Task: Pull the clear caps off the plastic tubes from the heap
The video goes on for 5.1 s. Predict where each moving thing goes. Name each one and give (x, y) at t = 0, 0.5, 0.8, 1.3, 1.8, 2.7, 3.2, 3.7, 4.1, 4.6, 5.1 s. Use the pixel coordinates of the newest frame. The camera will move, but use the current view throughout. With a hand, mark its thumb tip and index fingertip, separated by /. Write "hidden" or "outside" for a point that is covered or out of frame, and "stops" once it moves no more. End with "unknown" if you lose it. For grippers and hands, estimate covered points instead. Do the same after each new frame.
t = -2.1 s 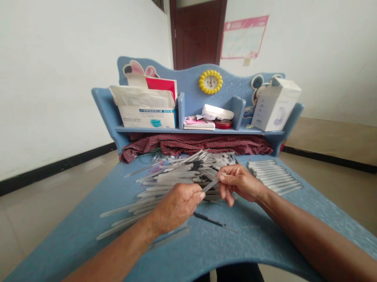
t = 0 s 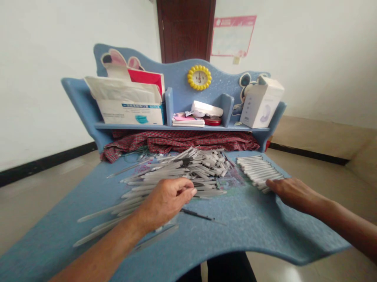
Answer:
translucent pen tube: hidden hidden (206, 189) (209, 179) (176, 171) (157, 166) (159, 166) (160, 167) (160, 166) (177, 174) (177, 175)
thin black pen refill: hidden hidden hidden hidden hidden (203, 184) (202, 184) (203, 184) (201, 184) (193, 181) hidden
left hand: (196, 192)/(195, 196) (194, 191)/(195, 196) (193, 190)/(193, 195) (193, 188)/(192, 196) (176, 168)/(177, 171) (162, 163)/(162, 167) (164, 165)/(164, 168) (166, 166)/(165, 169) (166, 165)/(165, 169) (179, 172)/(177, 174) (179, 173)/(181, 176)
right hand: (281, 188)/(270, 190) (256, 195)/(259, 196) (223, 195)/(226, 193) (227, 190)/(233, 194) (193, 192)/(200, 194) (225, 192)/(227, 198) (224, 194)/(225, 199) (221, 194)/(223, 199) (217, 192)/(217, 198) (194, 188)/(198, 182) (192, 188)/(200, 189)

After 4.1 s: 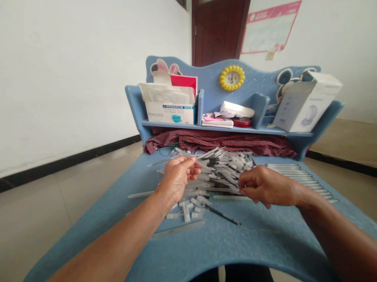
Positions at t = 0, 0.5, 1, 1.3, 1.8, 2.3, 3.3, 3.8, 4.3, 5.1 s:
translucent pen tube: (192, 159) (207, 168) (208, 169) (203, 163) (203, 165) (203, 165) (206, 167) (207, 168) (208, 169) (212, 173)
thin black pen refill: (229, 183) (222, 177) hidden hidden hidden hidden hidden hidden hidden hidden
left hand: (197, 159)/(196, 162) (209, 167)/(207, 169) (209, 168)/(211, 171) (202, 162)/(204, 164) (205, 164)/(206, 166) (206, 164)/(207, 167) (208, 166)/(208, 169) (209, 167)/(209, 170) (210, 168)/(208, 170) (212, 171)/(213, 172)
right hand: (246, 194)/(246, 199) (224, 184)/(227, 180) (223, 184)/(229, 186) (222, 210)/(227, 210) (216, 209)/(219, 211) (234, 219)/(237, 217) (233, 192)/(230, 194) (226, 193)/(226, 194) (227, 185)/(230, 180) (222, 184)/(223, 182)

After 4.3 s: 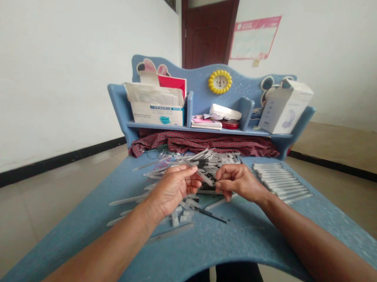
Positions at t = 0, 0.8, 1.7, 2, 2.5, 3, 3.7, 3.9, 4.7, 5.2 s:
translucent pen tube: (197, 172) (201, 176) (196, 170) (196, 170) (196, 170) (194, 168) (195, 168) (194, 168) (194, 167) (194, 165)
right hand: (216, 187)/(218, 182) (211, 187)/(212, 184) (216, 189)/(213, 183) (212, 191)/(212, 185) (212, 186)/(210, 185) (216, 182)/(212, 181) (212, 182)/(214, 186) (212, 183)/(213, 192) (210, 180)/(214, 191) (215, 179)/(214, 195)

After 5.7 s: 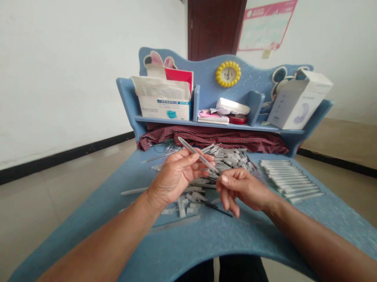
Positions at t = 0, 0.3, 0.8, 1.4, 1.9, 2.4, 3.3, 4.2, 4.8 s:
translucent pen tube: (199, 156) (192, 156) (198, 163) (207, 179) (213, 175) (213, 175) (215, 175) (216, 174) (235, 157)
clear plastic cap: hidden hidden hidden (229, 155) (231, 157) (230, 158) (228, 163) (229, 160) (255, 140)
left hand: (200, 157)/(205, 156) (195, 153)/(199, 153) (202, 160)/(205, 160) (216, 174)/(219, 183) (217, 175)/(220, 185) (217, 175)/(219, 184) (217, 177)/(215, 190) (217, 175)/(215, 189) (218, 168)/(216, 181)
right hand: (220, 181)/(219, 195) (202, 197)/(203, 199) (204, 196)/(204, 193) (233, 154)/(232, 158) (234, 155)/(231, 158) (232, 156)/(230, 159) (229, 166)/(226, 170) (226, 165)/(225, 171) (246, 146)/(247, 152)

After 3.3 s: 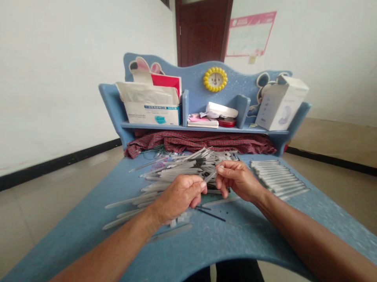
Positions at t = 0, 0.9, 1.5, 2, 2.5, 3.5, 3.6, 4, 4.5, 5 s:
translucent pen tube: (205, 182) (205, 181) (225, 163) (266, 160) (312, 165) (320, 182) (320, 183) (320, 183) (308, 189) (301, 197)
clear plastic cap: (218, 168) (218, 166) (241, 145) (280, 141) (330, 148) (325, 164) (325, 164) (324, 166) hidden hidden
left hand: (207, 183)/(206, 197) (207, 182)/(205, 195) (207, 174)/(207, 188) (208, 179)/(204, 193) (210, 183)/(204, 193) (210, 187)/(206, 195) (211, 188)/(207, 194) (211, 188)/(208, 194) (212, 190)/(207, 195) (211, 189)/(207, 197)
right hand: (218, 171)/(216, 175) (215, 170)/(215, 177) (233, 151)/(234, 156) (271, 148)/(274, 159) (317, 155)/(318, 164) (317, 174)/(322, 181) (317, 175)/(322, 182) (317, 178)/(322, 182) (316, 180)/(321, 186) (303, 198)/(291, 199)

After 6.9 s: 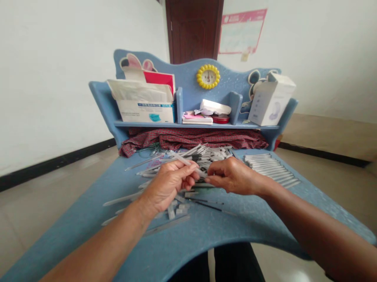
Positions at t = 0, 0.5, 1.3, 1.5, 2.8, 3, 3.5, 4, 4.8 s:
translucent pen tube: (188, 164) (179, 159) (176, 159) (178, 160) (184, 161) (180, 157) (174, 156) (181, 159) (190, 165)
thin black pen refill: hidden (204, 181) (214, 181) (213, 180) (197, 165) hidden hidden hidden hidden
left hand: (198, 168)/(197, 169) (185, 157)/(184, 164) (180, 156)/(181, 162) (183, 158)/(182, 164) (185, 158)/(188, 161) (178, 154)/(182, 159) (173, 154)/(181, 158) (181, 156)/(186, 161) (189, 162)/(191, 166)
right hand: (209, 180)/(214, 184) (215, 182)/(216, 182) (231, 186)/(233, 192) (229, 185)/(230, 191) (197, 163)/(208, 169) (214, 173)/(218, 178) (229, 185)/(226, 183) (235, 180)/(232, 183) (213, 181)/(211, 183)

